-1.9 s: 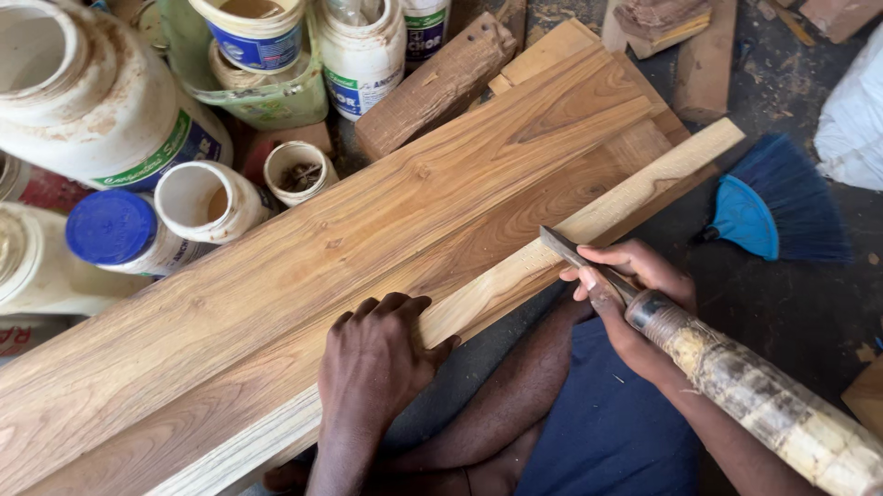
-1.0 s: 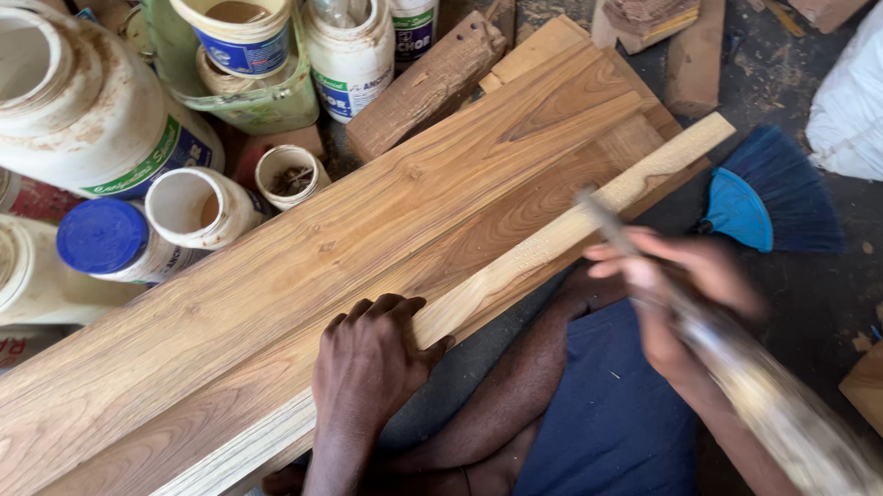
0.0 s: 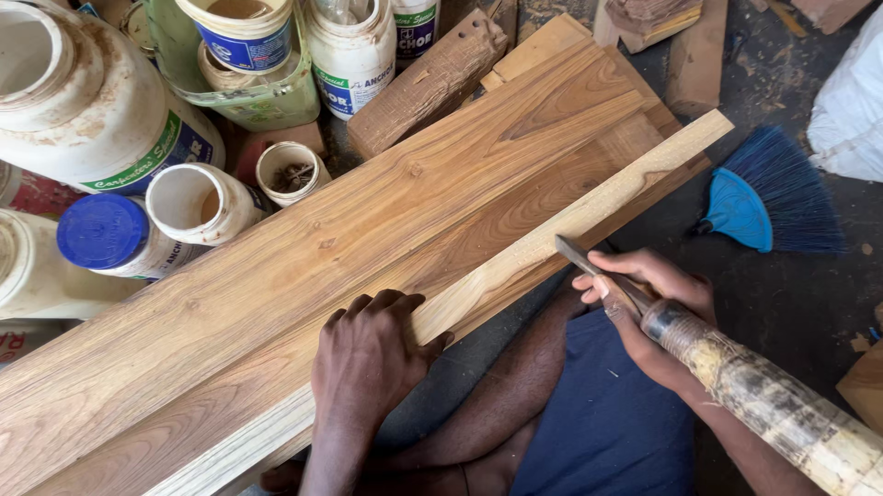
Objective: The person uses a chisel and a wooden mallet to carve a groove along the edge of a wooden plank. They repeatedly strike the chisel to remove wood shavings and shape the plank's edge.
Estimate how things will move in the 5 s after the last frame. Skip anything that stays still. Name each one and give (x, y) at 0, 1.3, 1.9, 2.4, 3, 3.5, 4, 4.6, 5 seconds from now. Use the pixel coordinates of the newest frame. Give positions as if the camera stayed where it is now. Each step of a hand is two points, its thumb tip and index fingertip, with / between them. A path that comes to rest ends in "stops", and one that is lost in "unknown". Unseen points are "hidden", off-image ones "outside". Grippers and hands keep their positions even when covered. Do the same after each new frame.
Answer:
chisel with wooden handle: (701, 350) (692, 341) (699, 353) (698, 352) (726, 368) (736, 365) (706, 342) (722, 344) (730, 342)
right hand: (601, 283)/(591, 254) (593, 263)/(590, 228) (607, 269)/(600, 240) (598, 283)/(589, 247) (635, 278)/(637, 244) (643, 272)/(639, 235) (599, 265)/(591, 238) (626, 261)/(625, 221) (634, 250)/(635, 212)

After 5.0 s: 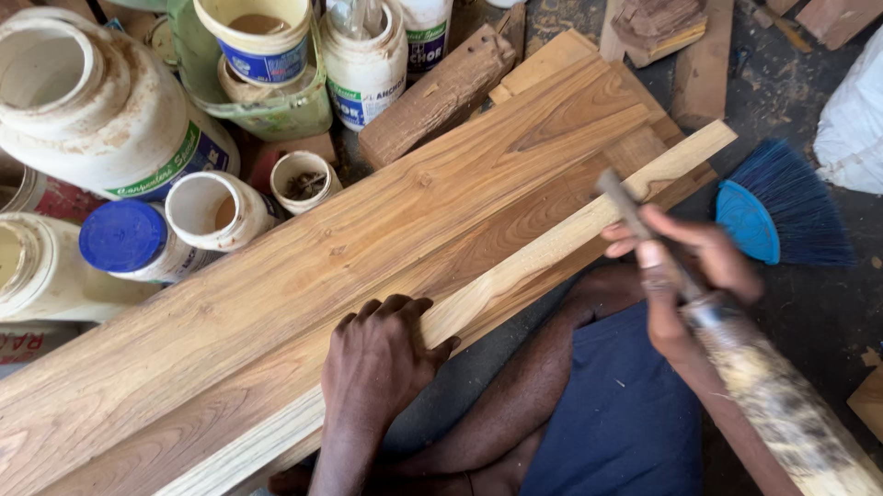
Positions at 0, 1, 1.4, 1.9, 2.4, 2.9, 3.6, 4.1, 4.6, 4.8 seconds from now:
chisel with wooden handle: (728, 344) (714, 330) (715, 336) (743, 355) (729, 350) (747, 404) (584, 418) (684, 401) (635, 389) (627, 372)
long narrow pale wood strip: (451, 316) (447, 312) (445, 313) (446, 313) (445, 314) (423, 319) (433, 316) (437, 332) (470, 306) (470, 305)
left hand: (448, 341)/(422, 303) (445, 339)/(419, 297) (445, 338)/(418, 297) (442, 337)/(416, 299) (450, 336)/(419, 299) (417, 357)/(397, 312) (433, 351)/(406, 304) (457, 360)/(424, 294) (503, 328)/(441, 283) (501, 320)/(443, 279)
right hand: (634, 253)/(635, 217) (609, 260)/(602, 226) (611, 259)/(604, 228) (655, 265)/(645, 236) (645, 266)/(627, 248) (677, 334)/(675, 297) (539, 357)/(546, 320) (597, 336)/(595, 315) (565, 305)/(581, 299) (547, 309)/(554, 299)

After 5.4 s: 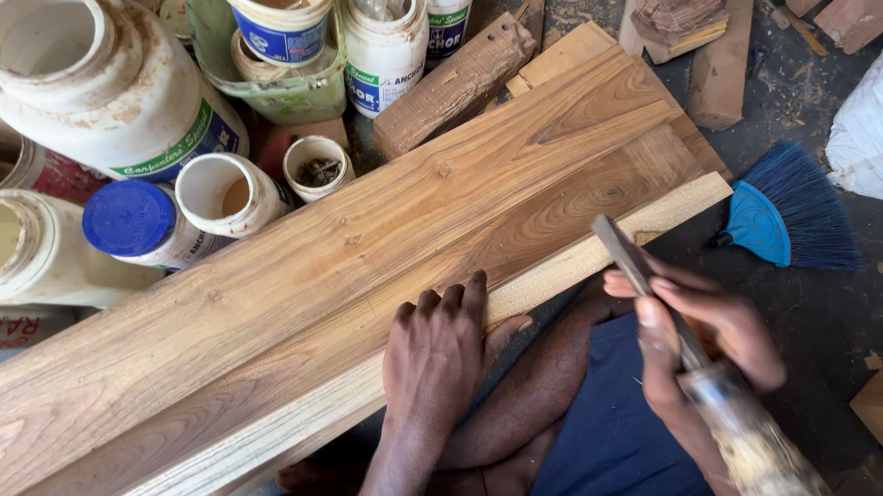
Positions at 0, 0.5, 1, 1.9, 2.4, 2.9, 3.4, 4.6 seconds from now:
chisel with wooden handle: (715, 393) (659, 390) (665, 393) (690, 406) (715, 423) (678, 399) (683, 397) (704, 391)
left hand: (526, 326)/(466, 284) (526, 326)/(466, 284) (522, 324)/(463, 284) (508, 336)/(469, 279) (498, 340)/(469, 278) (502, 340)/(473, 281) stops
right hand: (646, 310)/(663, 293) (580, 325)/(581, 300) (581, 330)/(585, 307) (631, 337)/(636, 311) (648, 345)/(648, 310) (610, 344)/(608, 315) (609, 328)/(610, 304) (615, 300)/(618, 284)

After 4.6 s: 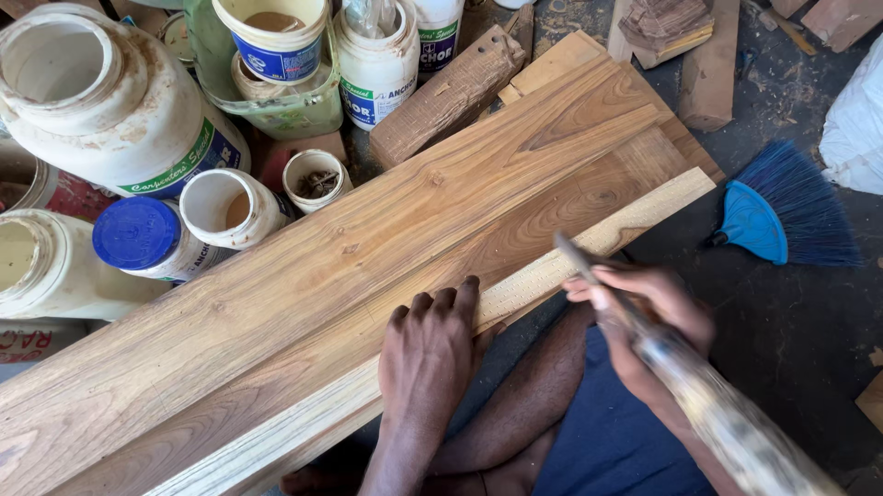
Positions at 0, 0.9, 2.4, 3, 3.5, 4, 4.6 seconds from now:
chisel with wooden handle: (679, 369) (693, 396) (675, 378) (677, 442) (671, 429) (704, 424) (732, 376)
long narrow pale wood strip: (488, 306) (489, 301) (491, 305) (458, 338) (483, 323) (462, 326) (455, 331)
left hand: (496, 334)/(461, 280) (492, 331)/(462, 277) (497, 332)/(462, 281) (469, 387)/(444, 295) (501, 354)/(455, 326) (475, 364)/(428, 326) (457, 356)/(426, 317)
right hand: (594, 287)/(595, 272) (637, 322)/(651, 298) (621, 322)/(629, 289) (649, 400)/(658, 380) (633, 392)/(637, 368) (634, 363)/(638, 334) (646, 299)/(630, 263)

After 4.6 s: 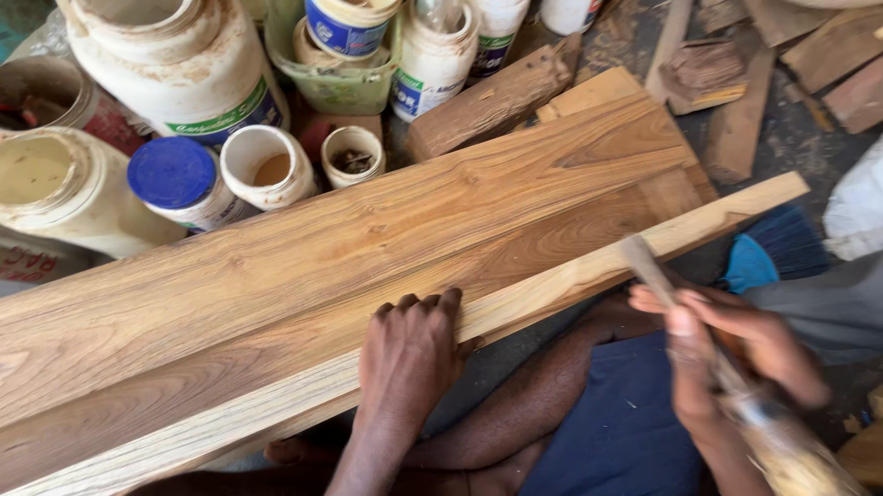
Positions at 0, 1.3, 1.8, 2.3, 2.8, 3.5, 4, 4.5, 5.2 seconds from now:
chisel with wooden handle: (738, 402) (682, 378) (682, 374) (688, 374) (725, 408) (698, 386) (731, 395) (709, 389) (734, 372)
right hand: (666, 319)/(656, 283) (603, 319)/(612, 282) (609, 315)/(612, 287) (611, 307)/(613, 290) (665, 317)/(641, 295) (624, 318)/(622, 296) (668, 303)/(651, 279) (626, 309)/(624, 281) (671, 283)/(653, 254)

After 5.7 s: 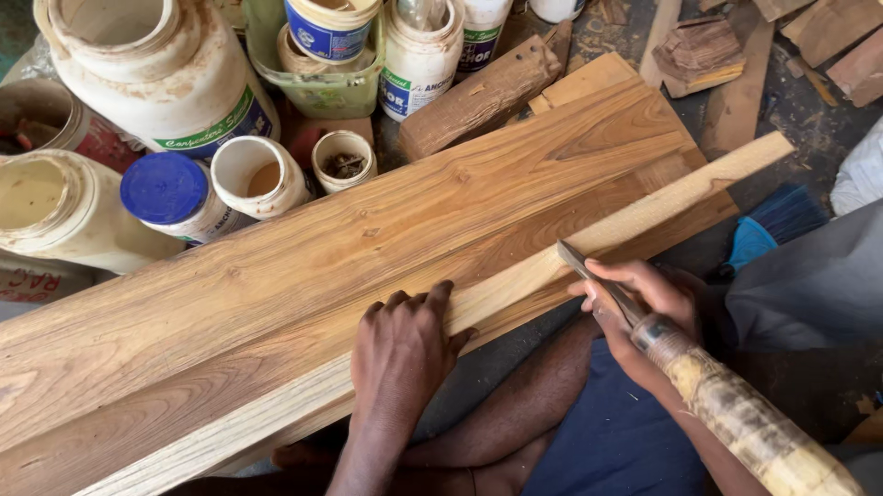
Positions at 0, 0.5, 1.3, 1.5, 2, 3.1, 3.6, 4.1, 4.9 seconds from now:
chisel with wooden handle: (687, 365) (704, 368) (694, 381) (702, 393) (689, 382) (713, 369) (699, 356) (716, 357) (721, 377)
right hand: (593, 293)/(591, 265) (606, 299)/(601, 268) (610, 317)/(606, 286) (643, 289)/(614, 294) (606, 311)/(601, 285) (650, 264)/(607, 273) (604, 285)/(601, 251) (628, 283)/(628, 259) (652, 290)/(632, 257)

